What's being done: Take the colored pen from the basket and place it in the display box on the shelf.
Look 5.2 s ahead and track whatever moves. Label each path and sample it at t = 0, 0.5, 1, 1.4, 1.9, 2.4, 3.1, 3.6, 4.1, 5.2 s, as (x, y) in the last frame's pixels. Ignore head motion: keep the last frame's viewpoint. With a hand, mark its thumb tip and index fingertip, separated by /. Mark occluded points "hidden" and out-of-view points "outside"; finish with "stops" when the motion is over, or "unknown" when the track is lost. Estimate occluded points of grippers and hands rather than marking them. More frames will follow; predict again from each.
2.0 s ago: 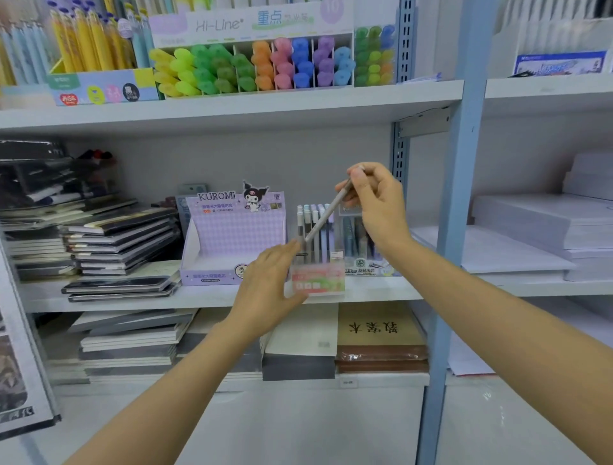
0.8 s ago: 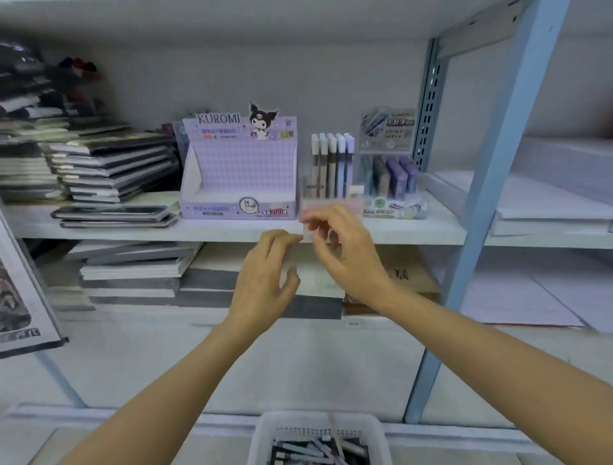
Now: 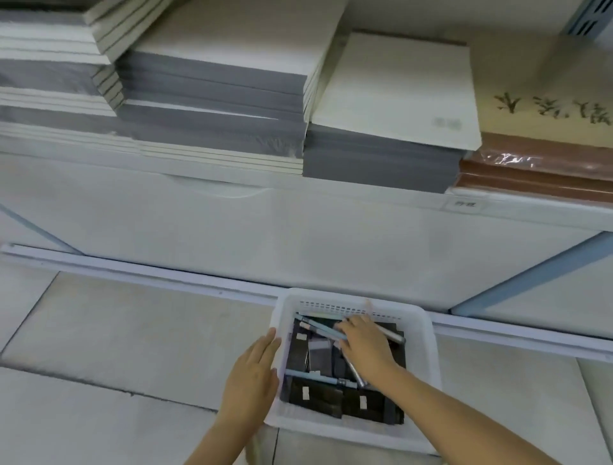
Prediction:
light blue pen: (316, 377) (316, 377) (316, 377) (316, 377) (316, 377) (316, 377) (316, 377) (316, 377) (316, 377) (365, 300)
pale pink pen: hidden hidden hidden hidden hidden hidden (321, 345) (304, 326) (319, 356) (300, 270)
lavender pen: hidden hidden hidden (379, 357) (367, 338) (340, 386) (314, 380) hidden hidden hidden
light blue pen: (323, 329) (332, 332) (330, 333) (349, 355) (332, 345) (344, 359) (317, 337) (300, 323) (310, 354) (287, 275)
left hand: (276, 367)/(280, 335) (278, 366)/(282, 340) (321, 351)/(303, 334) (344, 366)/(340, 356) (328, 357)/(324, 365) (353, 371)/(346, 370) (330, 357)/(328, 372) (318, 337)/(311, 338) (332, 374)/(322, 376) (323, 293)/(316, 305)
right hand: (335, 337)/(332, 322) (345, 344)/(346, 334) (346, 344)/(350, 355) (369, 331)/(366, 339) (375, 351)/(376, 350) (357, 380)/(357, 380) (371, 317)/(373, 315) (340, 350)/(334, 348) (331, 351)/(329, 355) (386, 235)/(372, 234)

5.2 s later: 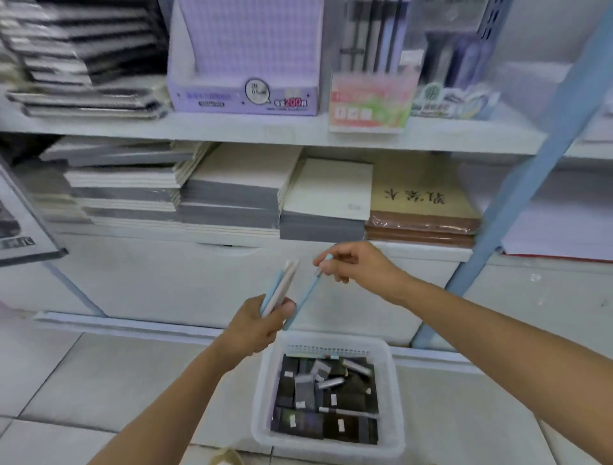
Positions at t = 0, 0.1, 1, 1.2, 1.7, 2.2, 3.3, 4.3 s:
light blue pen: (307, 292) (314, 259) outside (398, 6) outside stops
pale pink pen: hidden hidden outside outside outside outside (407, 12) (407, 12)
pastel gradient pen: hidden hidden hidden hidden outside outside outside (413, 4)
pale pink pen: (279, 291) (286, 256) outside outside outside outside outside outside
light blue pen: (271, 292) (275, 263) (271, 8) (270, 5) outside outside outside outside
left hand: (292, 304)/(289, 313) (299, 278)/(294, 287) (327, 19)/(312, 55) (321, 25)/(312, 50) (344, 1)/(339, 28) outside outside/(377, 18) outside
right hand: (321, 265)/(315, 266) (329, 226)/(320, 226) outside outside outside outside outside outside

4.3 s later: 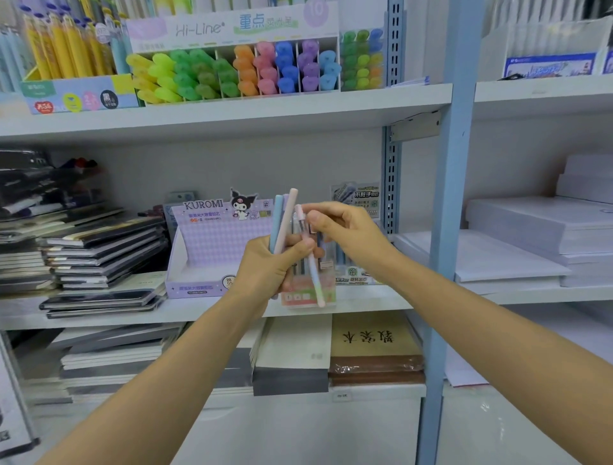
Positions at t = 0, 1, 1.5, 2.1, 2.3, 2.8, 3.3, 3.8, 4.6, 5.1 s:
pastel gradient pen: (310, 259) (327, 238) (321, 247) (321, 247) (321, 247) (321, 247) hidden hidden hidden hidden
pale pink pen: (284, 225) (282, 246) (301, 240) (274, 233) (283, 259) (302, 217) (288, 244) (292, 252) hidden hidden
lavender pen: hidden hidden hidden (224, 229) (238, 232) (235, 247) (244, 247) (256, 255) (300, 245) (289, 248)
light blue pen: (275, 230) (259, 243) (260, 241) (223, 238) (235, 233) (234, 242) (245, 245) (256, 244) (262, 236) (265, 245)
left hand: (310, 238)/(310, 245) (273, 246)/(284, 257) (289, 248)/(285, 255) (265, 231)/(263, 228) (274, 237)/(271, 236) (246, 243)/(260, 249) (254, 246)/(266, 256) (268, 243)/(282, 257) (262, 249)/(278, 251) (268, 254)/(271, 262)
right hand: (311, 215)/(302, 210) (327, 213)/(324, 215) (321, 214)/(319, 207) (309, 247)/(304, 242) (296, 236)/(288, 231) (319, 178)/(316, 182) (289, 221)/(288, 222) (290, 210)/(282, 210) (308, 218)/(306, 228) (294, 229)/(297, 221)

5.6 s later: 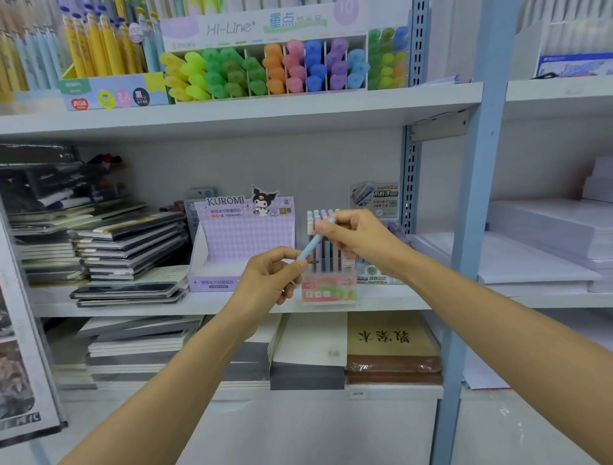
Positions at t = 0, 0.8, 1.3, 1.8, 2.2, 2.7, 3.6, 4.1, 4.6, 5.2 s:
light blue pen: (311, 246) (318, 241) (347, 226) (331, 242) (326, 247) hidden hidden hidden hidden hidden
left hand: (305, 260)/(310, 262) (316, 229)/(317, 231) (317, 296)/(315, 248) (314, 300)/(315, 249) (312, 305)/(310, 258) outside outside outside outside outside
right hand: (317, 223)/(313, 234) (334, 210)/(326, 192) (361, 194)/(359, 199) (329, 222)/(328, 216) (324, 245)/(324, 228) outside outside outside outside outside

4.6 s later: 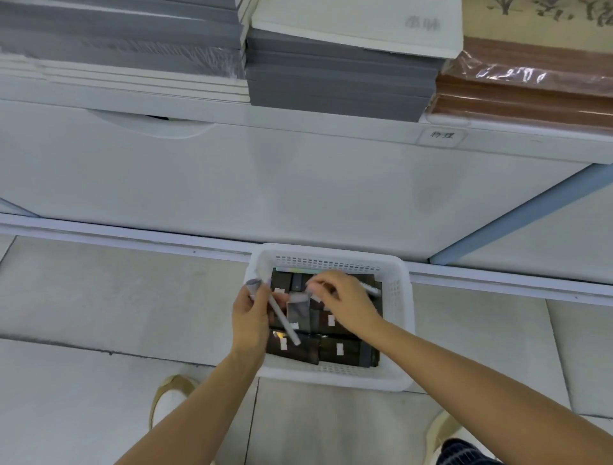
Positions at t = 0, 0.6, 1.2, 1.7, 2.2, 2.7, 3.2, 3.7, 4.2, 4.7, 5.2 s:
grey pen with white cap: (281, 315) (246, 282) (239, 281) (220, 286) (230, 229) hidden hidden hidden hidden hidden hidden
mint and yellow gradient pen: (305, 271) (305, 270) (257, 292) (229, 307) (243, 244) hidden hidden hidden hidden hidden hidden
lavender pen: hidden hidden hidden (264, 307) (284, 189) hidden hidden hidden hidden hidden hidden
silver-grey pencil lead case: (253, 290) (233, 291) (226, 289) (204, 296) (198, 235) hidden hidden hidden hidden hidden hidden
left hand: (266, 286)/(276, 291) (256, 283)/(252, 297) (253, 278)/(253, 292) (231, 289)/(232, 298) (255, 215)/(252, 233) unknown
right hand: (310, 288)/(306, 285) (328, 285)/(326, 280) (263, 318)/(262, 314) (260, 299)/(263, 296) (293, 169)/(278, 174) unknown

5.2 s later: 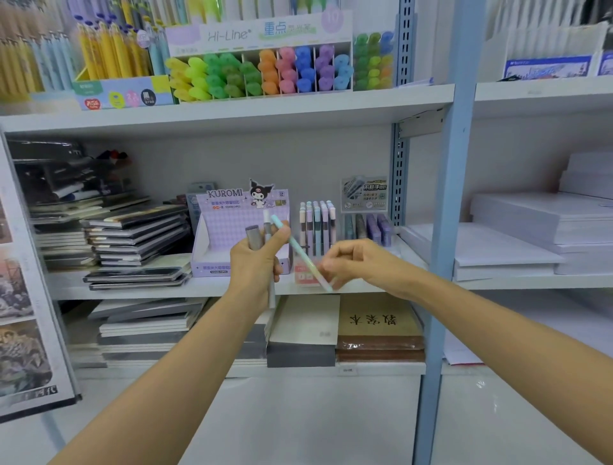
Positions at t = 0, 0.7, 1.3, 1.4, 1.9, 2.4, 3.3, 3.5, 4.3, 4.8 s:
grey pen with white cap: (269, 259) (290, 253) (292, 253) (293, 253) (305, 244) (315, 224) (303, 233) stops
mint and yellow gradient pen: (301, 253) (346, 209) (336, 226) (333, 231) (334, 228) stops
silver-grey pencil lead case: (255, 241) (282, 238) (279, 244) (279, 244) (284, 248) (264, 253) (278, 248) (290, 248) (360, 256) (378, 243)
left hand: (288, 227)/(287, 233) (301, 224)/(312, 233) (300, 241)/(306, 250) (300, 241)/(307, 249) (308, 242)/(315, 252) (275, 246)/(283, 248) (286, 242)/(297, 240) (300, 251)/(305, 250) (355, 250)/(343, 242) (337, 266)/(325, 229)
right hand: (322, 264)/(319, 268) (366, 170)/(363, 174) (335, 204)/(337, 201) (332, 210)/(336, 209) (317, 212)/(313, 210) (324, 201)/(322, 203) (305, 217)/(304, 212) (307, 215)/(300, 204) (358, 254)/(349, 227) (377, 239)/(384, 228)

